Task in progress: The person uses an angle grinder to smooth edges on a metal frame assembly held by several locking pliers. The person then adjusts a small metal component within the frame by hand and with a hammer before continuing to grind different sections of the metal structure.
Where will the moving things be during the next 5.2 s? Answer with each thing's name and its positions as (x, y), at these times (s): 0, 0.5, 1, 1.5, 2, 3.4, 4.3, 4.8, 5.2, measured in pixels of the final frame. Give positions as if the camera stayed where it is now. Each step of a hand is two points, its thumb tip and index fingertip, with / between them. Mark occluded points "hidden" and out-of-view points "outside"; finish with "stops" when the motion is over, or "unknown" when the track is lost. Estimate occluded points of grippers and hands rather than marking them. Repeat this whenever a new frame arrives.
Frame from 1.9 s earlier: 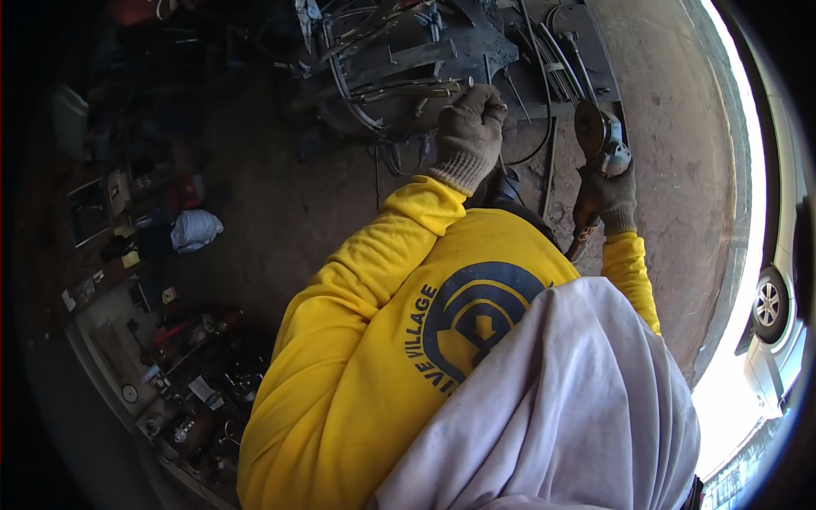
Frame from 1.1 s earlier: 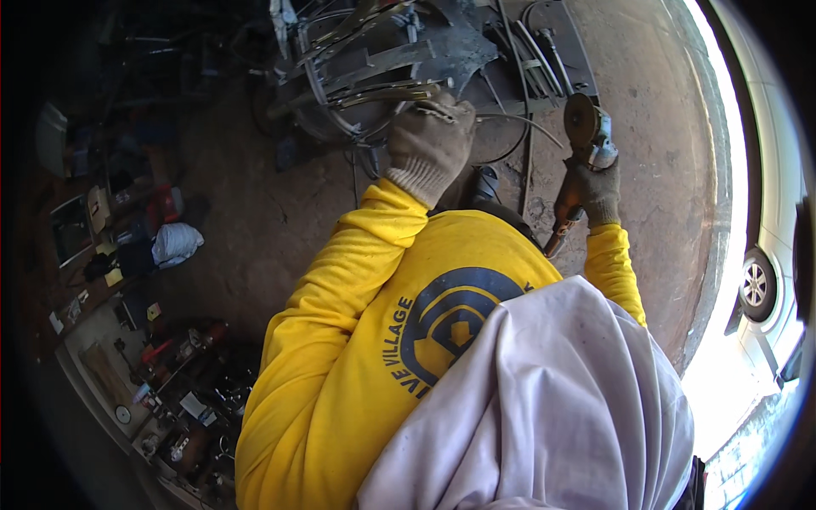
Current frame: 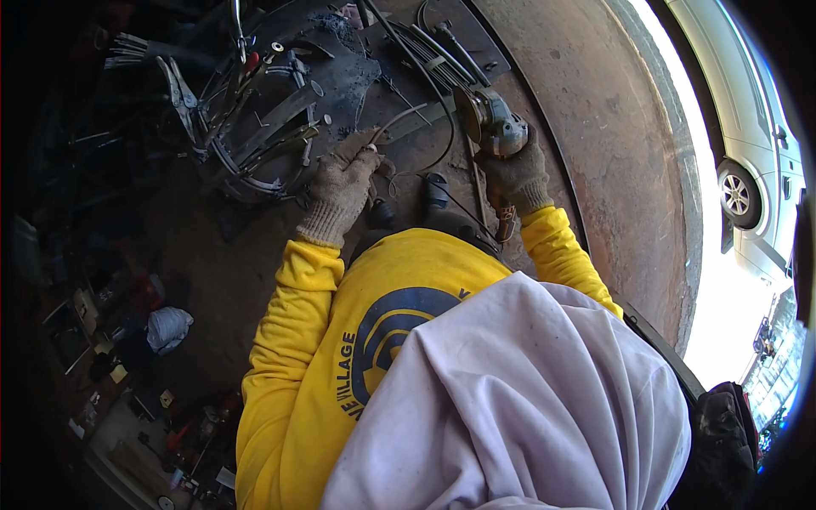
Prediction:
angle grinder: (495, 130) (476, 120) (465, 119) (468, 118) (459, 116) (465, 118) (454, 118) (460, 117) (453, 117)
thin curved metal rod: (383, 130) (380, 124) (377, 131) (371, 132) (380, 132) (365, 133) stops
left hand: (376, 151)/(384, 138) (372, 143)/(379, 127) (365, 148)/(377, 132) (363, 150)/(371, 135) (369, 148)/(378, 133) (353, 150)/(364, 138) stops
right hand: (478, 155)/(512, 121) (459, 148)/(499, 103) (452, 149)/(492, 103) (455, 143)/(495, 103) (451, 140)/(486, 99) (453, 143)/(492, 105) (447, 142)/(481, 102) (450, 142)/(488, 102) (447, 142)/(480, 99)

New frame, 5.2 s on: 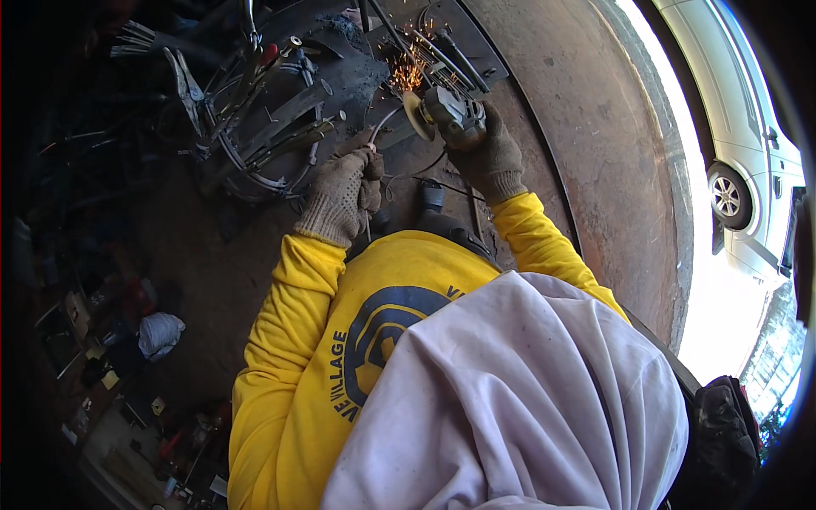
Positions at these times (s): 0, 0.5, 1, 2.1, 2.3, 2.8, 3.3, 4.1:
angle grinder: (455, 120) (464, 118) (454, 119) (457, 116) (469, 119) (474, 129) stops
left hand: (363, 151)/(374, 137) (360, 151)/(371, 138) (362, 149)/(374, 136) (359, 148)/(372, 136) (350, 149)/(366, 146) (355, 146)/(352, 172) (356, 150)/(356, 171) (351, 153)/(357, 165)

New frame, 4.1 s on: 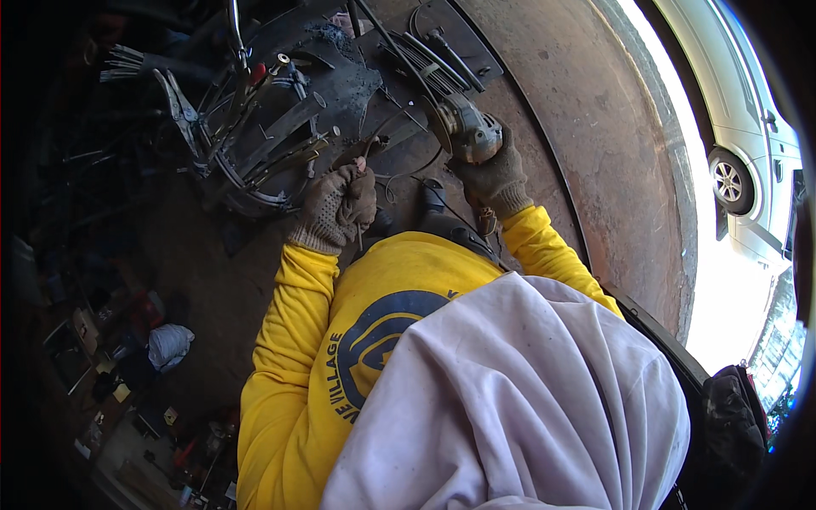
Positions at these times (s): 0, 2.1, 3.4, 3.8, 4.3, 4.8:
angle grinder: (472, 133) (483, 108) (404, 144) (416, 191) (411, 164) (405, 131)
thin curved metal rod: (367, 148) hidden hidden hidden (349, 281) (306, 283)
left hand: (349, 164)/(357, 177) (468, 193)/(455, 168) (420, 235)/(402, 224) (400, 226)/(382, 215) (368, 291)/(359, 288) (282, 307)/(280, 307)
right hand: (450, 162)/(487, 119) (488, 122)/(500, 101) (390, 156)/(411, 152) (372, 145)/(388, 126) (386, 127)/(399, 115) (402, 133)/(415, 115)

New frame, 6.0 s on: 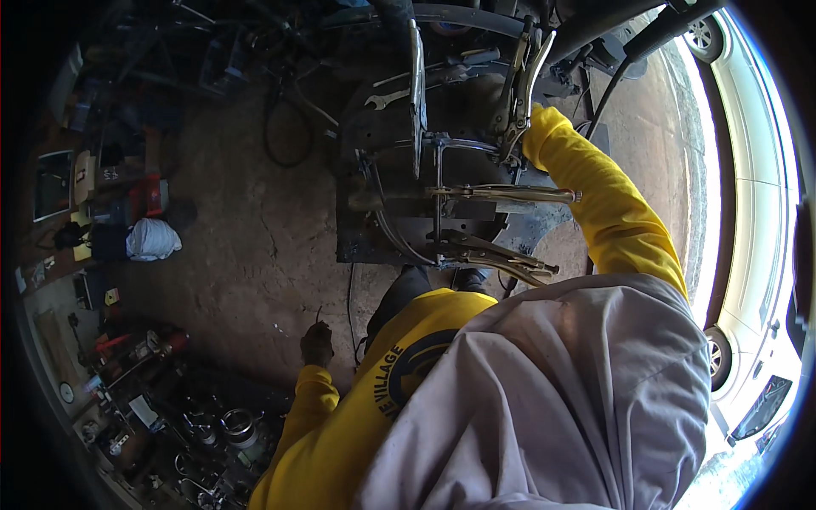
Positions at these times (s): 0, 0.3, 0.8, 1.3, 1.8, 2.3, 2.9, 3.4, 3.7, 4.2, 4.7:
thin curved metal rod: (318, 315) (320, 309) (322, 298) (276, 243) (333, 185) stops
T-shaped metal hammer: hidden hidden hidden (642, 244) (502, 289) (470, 270) (473, 280) (465, 294) (472, 299) (493, 283) (489, 282)
left hand: (327, 328)/(326, 325) (329, 323)/(329, 321) (328, 315)/(329, 311) (297, 265)/(289, 253) (355, 228)/(342, 207) (354, 227)/(341, 205) (355, 229)/(342, 205) (357, 230)/(343, 208) (361, 233)/(346, 210) (358, 232)/(345, 209) (354, 232)/(341, 208)
right hand: (489, 115)/(492, 103) (486, 116)/(490, 103) (499, 102)/(500, 87) (627, 264)/(621, 251) (482, 326)/(484, 309) (446, 306)/(459, 289) (447, 304)/(461, 290) (452, 317)/(467, 298) (456, 320)/(469, 303) (469, 319)/(476, 303) (459, 306)/(462, 291)

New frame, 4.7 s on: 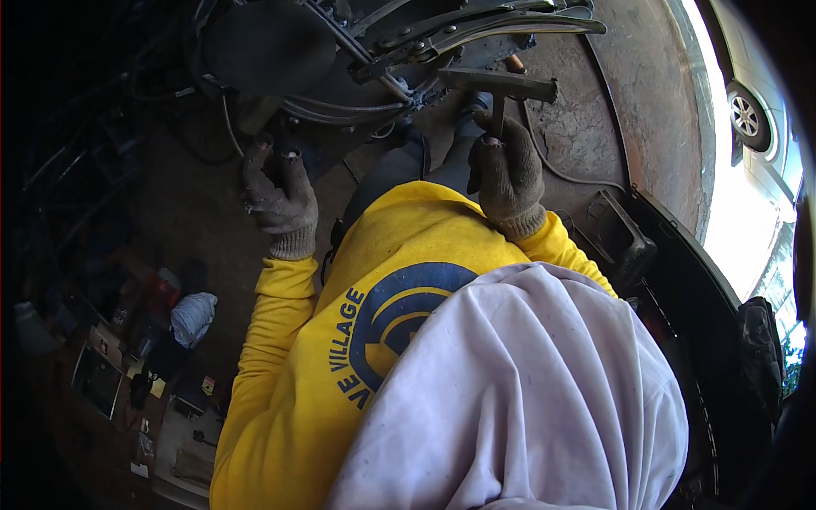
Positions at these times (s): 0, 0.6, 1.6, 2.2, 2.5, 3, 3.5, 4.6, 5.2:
thin curved metal rod: (232, 133) (230, 133) (228, 134) (229, 134) (244, 128) (219, 122) hidden hidden (145, 87)
T-shaped metal hammer: (497, 92) (491, 93) (485, 104) (478, 92) (553, 117) outside (121, 83) hidden hidden
left hand: (296, 153)/(263, 143) (294, 153)/(261, 143) (294, 153)/(259, 145) (293, 154)/(262, 145) (297, 154)/(273, 141) (334, 169)/(274, 137) (298, 157)/(266, 125) (244, 17)/(254, 15) (166, 93)/(169, 64)
right hand: (480, 144)/(472, 123) (475, 145)/(470, 125) (468, 148)/(462, 129) (466, 140)/(461, 121) (529, 158)/(524, 132) (307, 114)/(273, 78) (174, 131)/(169, 120) (459, 114)/(438, 80) (468, 137)/(452, 107)

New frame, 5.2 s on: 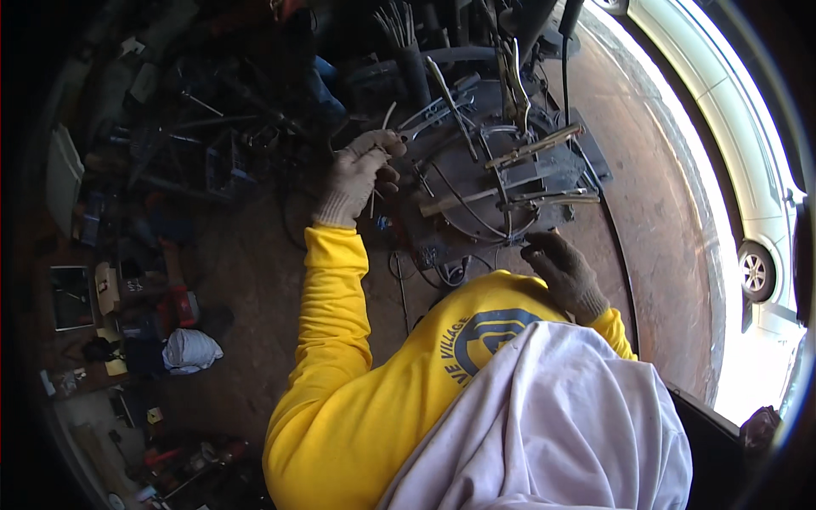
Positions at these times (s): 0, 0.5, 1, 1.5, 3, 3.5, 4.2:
thin curved metal rod: (380, 143) (510, 173) (566, 216) (565, 218) hidden hidden hidden
left hand: (388, 157)/(400, 144) (516, 222)/(519, 201) (565, 267)/(570, 256) (564, 263)/(582, 256) (524, 184)/(548, 177) (518, 186)/(537, 181) (520, 184)/(532, 178)
right hand: (534, 255)/(528, 243) (537, 274)/(537, 247) (567, 286)/(564, 270) (572, 285)/(573, 269) (517, 215)/(511, 215) stops

